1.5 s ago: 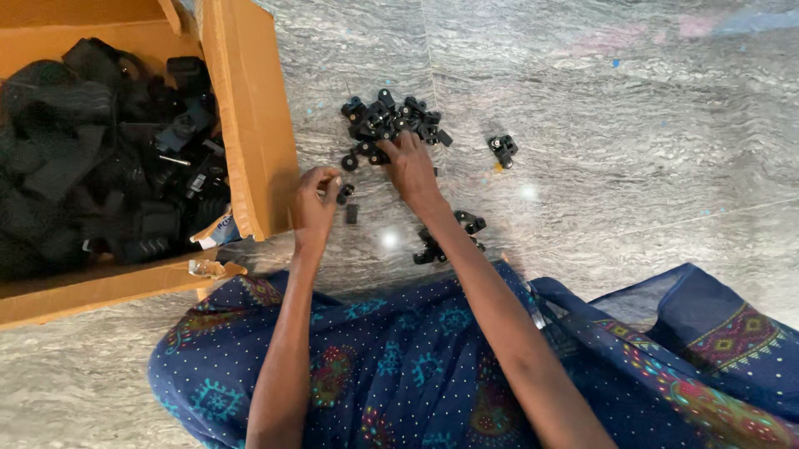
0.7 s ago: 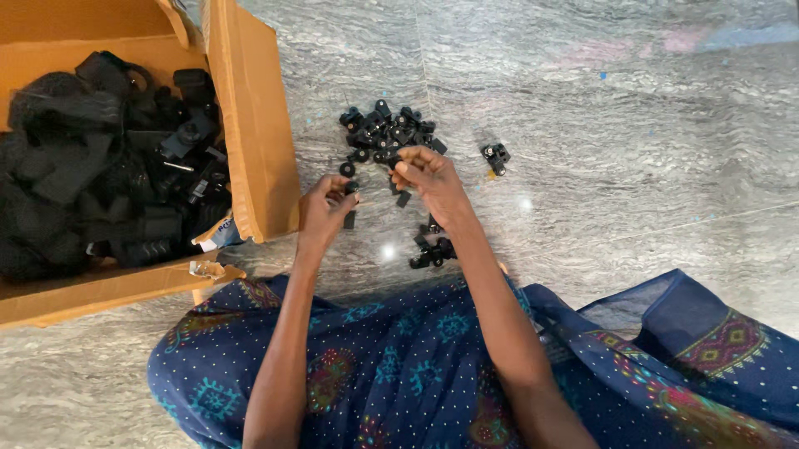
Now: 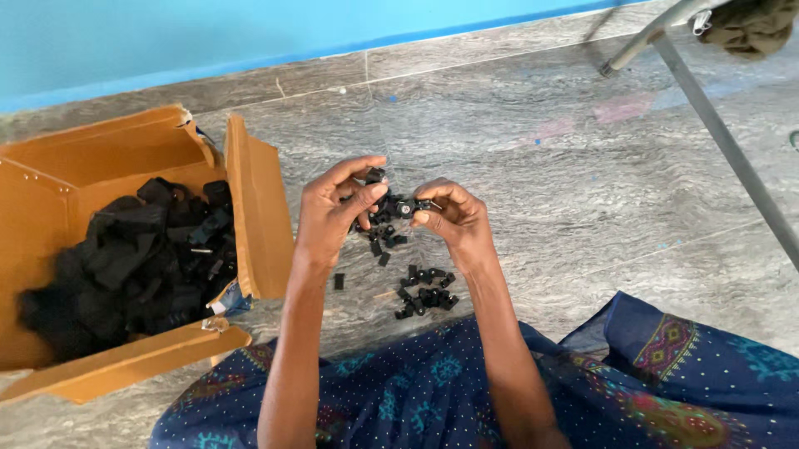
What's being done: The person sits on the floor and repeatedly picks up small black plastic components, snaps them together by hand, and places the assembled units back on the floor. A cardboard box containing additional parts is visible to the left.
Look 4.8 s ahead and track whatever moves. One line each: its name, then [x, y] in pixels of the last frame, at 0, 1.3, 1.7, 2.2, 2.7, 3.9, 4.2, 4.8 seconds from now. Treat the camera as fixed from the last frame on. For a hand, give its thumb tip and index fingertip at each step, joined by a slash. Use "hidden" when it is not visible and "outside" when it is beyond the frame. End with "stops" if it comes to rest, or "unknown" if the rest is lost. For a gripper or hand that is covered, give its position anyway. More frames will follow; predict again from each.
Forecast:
black plastic pronged mount: [375, 177] [321, 213] [326, 223] [322, 225] [320, 224] [305, 226] [304, 226] [304, 220]
black plastic mount with screw: [415, 207] [321, 199] [312, 198] [298, 211] [309, 213] [303, 219] [304, 219] [320, 214]
left hand: [382, 189]/[380, 161] [339, 227]/[322, 200] [347, 239]/[329, 216] [347, 245]/[327, 218] [348, 245]/[330, 216] [345, 246]/[327, 218] [346, 247]/[332, 217] [344, 239]/[329, 211]
right hand: [417, 214]/[421, 199] [375, 216]/[369, 193] [370, 228]/[369, 204] [367, 237]/[361, 211] [373, 237]/[367, 215] [370, 242]/[363, 214] [370, 238]/[365, 216] [370, 229]/[367, 214]

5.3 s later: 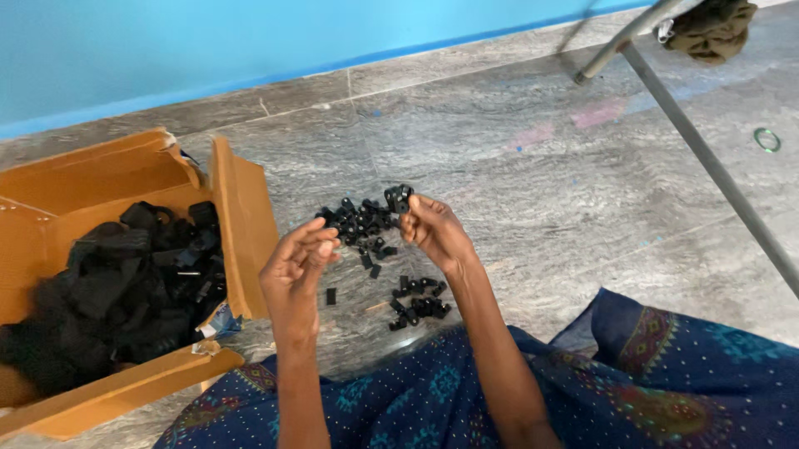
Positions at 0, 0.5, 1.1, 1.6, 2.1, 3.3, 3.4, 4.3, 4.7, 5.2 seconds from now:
black plastic pronged mount: [393, 198] [468, 207] [444, 195] stops
black plastic mount with screw: [404, 196] [475, 207] [450, 192] stops
black round-based pronged mount: hidden hidden hidden [329, 234] [340, 247] [325, 241] [328, 238] [345, 248] [344, 237] [344, 246]
small black plastic connector: hidden hidden hidden hidden hidden [351, 243] [353, 233] [366, 236] [369, 238] [344, 243]
left hand: [328, 241]/[319, 218] [356, 251]/[350, 231] [325, 242]/[319, 229] [315, 246]/[310, 233] [327, 246]/[324, 232] [317, 245]/[323, 231] [320, 244]/[324, 228] [351, 263]/[337, 236] [345, 249]/[339, 229] [335, 243]/[339, 227]
right hand: [415, 197]/[412, 209] [470, 208]/[468, 213] [407, 208]/[404, 202] [331, 250]/[327, 245] [343, 259]/[339, 248] [357, 252]/[350, 242] [356, 245]/[355, 232] [383, 232]/[371, 219] [382, 231]/[373, 215] [367, 242]/[363, 227]

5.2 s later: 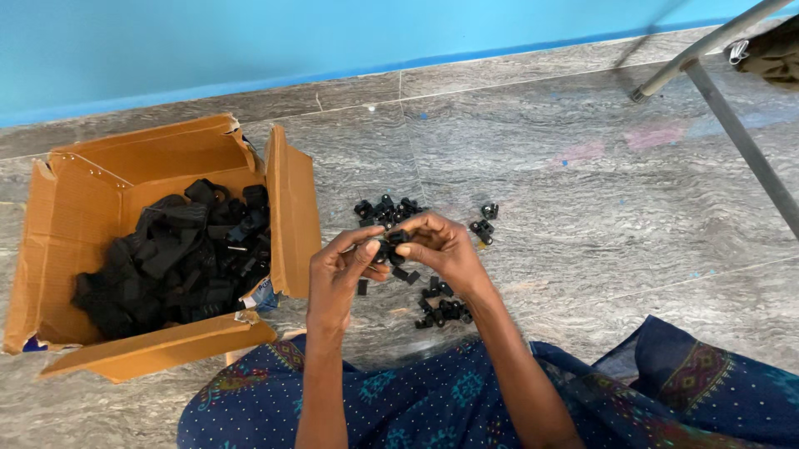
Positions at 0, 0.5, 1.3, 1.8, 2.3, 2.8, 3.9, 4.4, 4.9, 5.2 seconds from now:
black round-based pronged mount: [381, 249] [375, 231] [353, 234] [353, 237] [349, 238] [350, 239] [348, 239] [346, 238] [362, 239] [388, 248]
small black plastic connector: [398, 239] [397, 232] [403, 218] [424, 233] [405, 254] [372, 262] [372, 262] [372, 262] [372, 262] hidden
black round-based pronged mount: hidden hidden hidden hidden hidden hidden hidden hidden [454, 300] [451, 275]
left hand: [373, 245]/[378, 230] [367, 242]/[372, 219] [364, 249]/[352, 222] [361, 250]/[348, 224] [358, 250]/[343, 224] [359, 251]/[345, 223] [358, 250]/[343, 223] [357, 252]/[341, 222] [372, 253]/[359, 224] [396, 261]/[387, 234]
right hand: [403, 249]/[401, 233] [406, 233]/[401, 222] [415, 216]/[417, 209] [427, 240]/[432, 234] [399, 264]/[400, 250] [431, 257]/[431, 256] [456, 295]/[462, 296] [467, 290]/[468, 292] [454, 308]/[464, 302] [457, 279]/[452, 270]

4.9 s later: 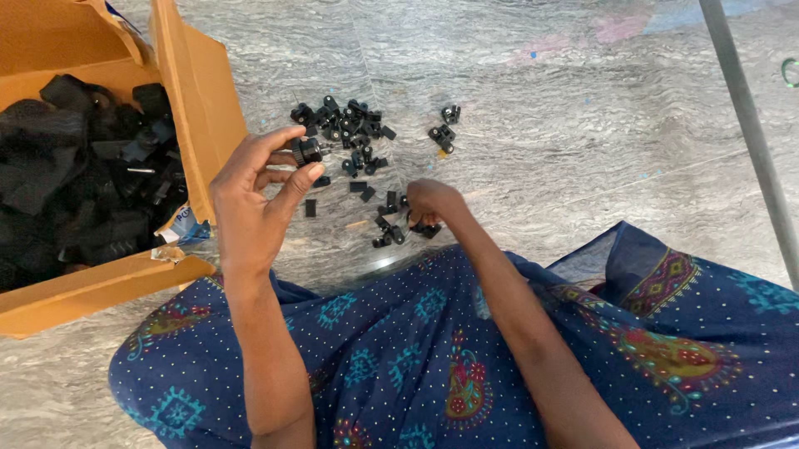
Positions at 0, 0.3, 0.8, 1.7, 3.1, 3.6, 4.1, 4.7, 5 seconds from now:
black round-based pronged mount: [307, 151] [340, 161] [360, 154] [342, 158] [320, 156] [331, 157] [339, 162] [343, 159] [331, 158]
black round-based pronged mount: [413, 217] [411, 191] [390, 133] [388, 130] [372, 141] [375, 153] [371, 160] [370, 156] [372, 153]
left hand: [321, 168]/[300, 131] [352, 177]/[338, 144] [367, 174]/[358, 138] [354, 180]/[329, 129] [331, 177]/[310, 136] [338, 180]/[318, 136] [346, 183]/[325, 135] [348, 181]/[327, 132] [339, 181]/[316, 134]
right hand: [413, 225]/[424, 218] [419, 195]/[413, 186] [395, 146]/[385, 117] [413, 139]/[385, 116] [393, 153]/[388, 127] [394, 175]/[391, 151] [385, 185]/[382, 120] [375, 177]/[376, 122] [378, 174]/[378, 120]

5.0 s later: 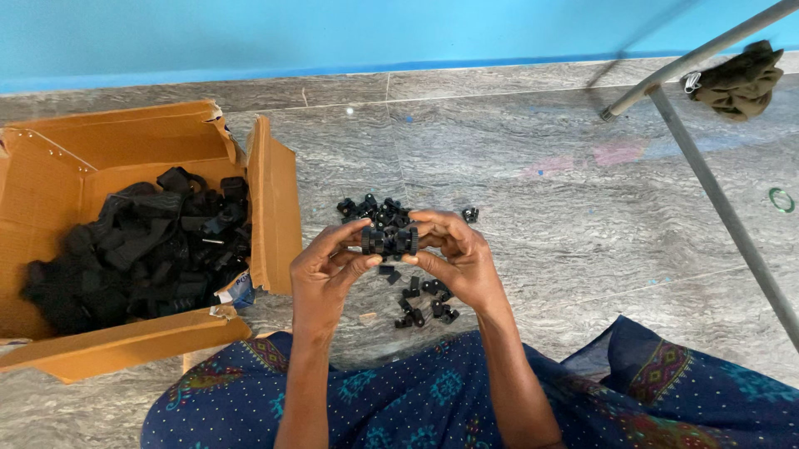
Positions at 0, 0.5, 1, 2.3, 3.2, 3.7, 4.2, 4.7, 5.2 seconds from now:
right hand: [408, 257]/[412, 216] [407, 257]/[409, 218] [404, 261]/[397, 224] [398, 254]/[392, 220] [398, 250]/[392, 215] [403, 246]/[398, 215] [406, 247]/[403, 216] [400, 257]/[396, 221] [402, 257]/[397, 220]

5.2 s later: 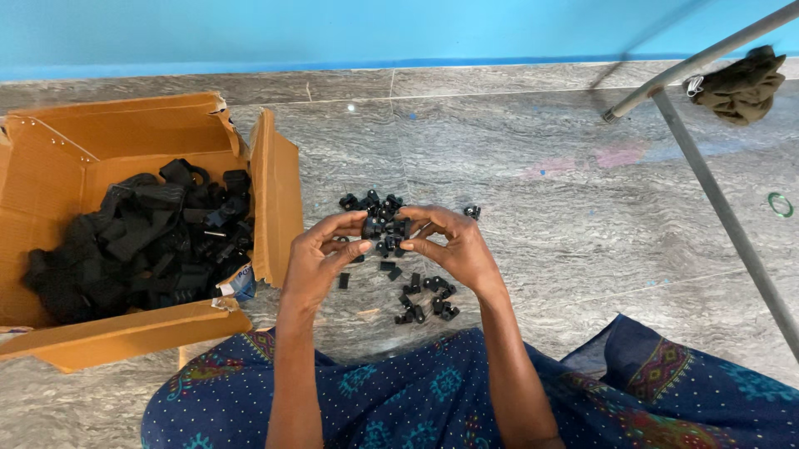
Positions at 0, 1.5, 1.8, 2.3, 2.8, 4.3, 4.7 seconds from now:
small black plastic connector: hidden [361, 258] [361, 258] [361, 258] [382, 255] [388, 233] [390, 226]
black plastic mount with metal nut: hidden [407, 251] [407, 251] [408, 254] [418, 237] [417, 224] [420, 225]
left hand: [371, 246]/[365, 214] [349, 273]/[338, 269] [345, 254]/[344, 238] [364, 249]/[367, 236] [383, 263]/[380, 250] [384, 242]/[389, 222] [376, 237]/[377, 216]
right hand: [404, 248]/[401, 211] [415, 269]/[418, 259] [416, 256]/[415, 247] [410, 262]/[410, 249] [418, 240]/[418, 237] [424, 233]/[424, 220] [427, 235]/[429, 217]

